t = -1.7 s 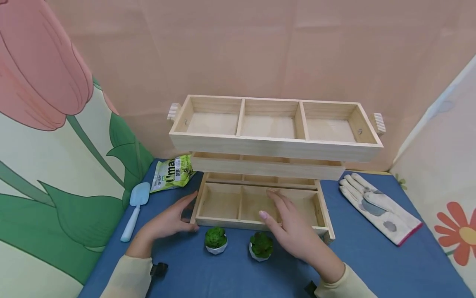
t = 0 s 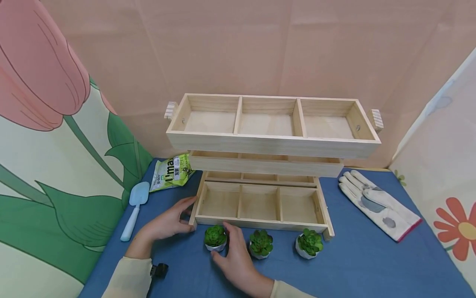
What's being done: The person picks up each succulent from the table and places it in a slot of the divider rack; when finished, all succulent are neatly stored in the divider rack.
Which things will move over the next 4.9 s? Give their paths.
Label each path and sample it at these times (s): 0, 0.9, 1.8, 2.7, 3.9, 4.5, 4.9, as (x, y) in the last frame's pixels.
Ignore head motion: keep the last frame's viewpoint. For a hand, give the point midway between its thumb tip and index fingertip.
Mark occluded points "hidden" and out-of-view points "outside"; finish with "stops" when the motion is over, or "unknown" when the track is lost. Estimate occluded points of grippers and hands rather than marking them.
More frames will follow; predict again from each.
small succulent in white pot: (215, 238) (215, 237) (214, 239) (212, 238) (217, 224) (218, 213) (218, 202)
right hand: (214, 237) (211, 238) (209, 241) (207, 240) (212, 225) (214, 214) (214, 203)

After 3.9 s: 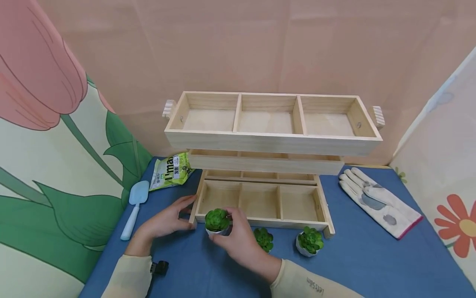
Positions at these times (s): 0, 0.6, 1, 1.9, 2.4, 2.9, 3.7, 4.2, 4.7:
small succulent in white pot: (217, 223) (217, 212) (218, 200) (217, 196) (215, 195) stops
right hand: (212, 224) (214, 213) (214, 202) (214, 197) stops

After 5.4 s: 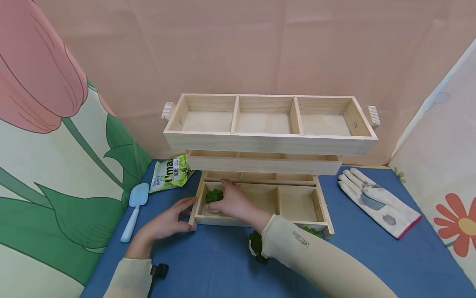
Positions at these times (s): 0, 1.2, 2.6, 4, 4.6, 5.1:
right hand: (209, 191) (249, 203) (263, 226) (257, 240) (255, 242) (255, 245)

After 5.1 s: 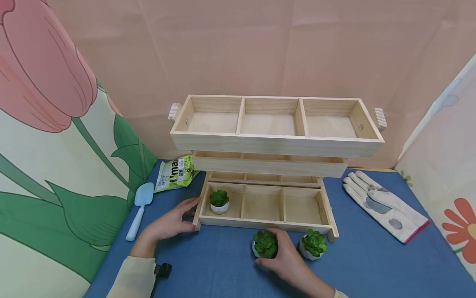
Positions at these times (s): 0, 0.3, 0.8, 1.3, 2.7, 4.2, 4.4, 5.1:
small succulent in white pot: (265, 245) (264, 245) (265, 245) (265, 245) (266, 236) (263, 211) (263, 207) (261, 201)
right hand: (258, 246) (259, 247) (259, 247) (260, 246) (260, 238) (259, 212) (258, 208) (257, 201)

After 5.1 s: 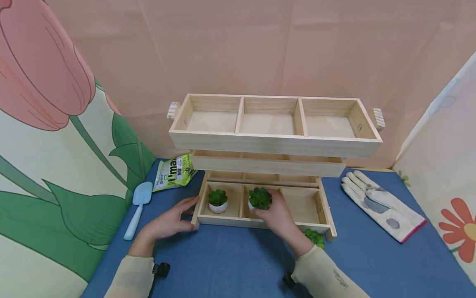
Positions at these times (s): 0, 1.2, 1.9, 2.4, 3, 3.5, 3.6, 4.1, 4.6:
right hand: (255, 201) (251, 200) (252, 198) (253, 197) (263, 197) (285, 204) (288, 206) (298, 216) (303, 226)

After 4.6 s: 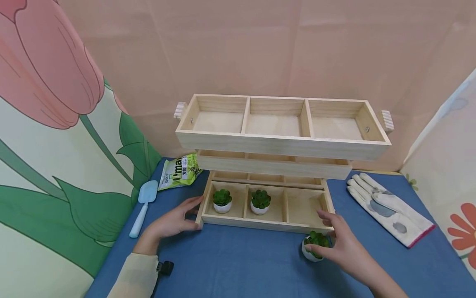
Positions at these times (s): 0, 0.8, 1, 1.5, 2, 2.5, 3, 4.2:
right hand: (307, 227) (311, 238) (311, 240) (310, 243) (310, 245) stops

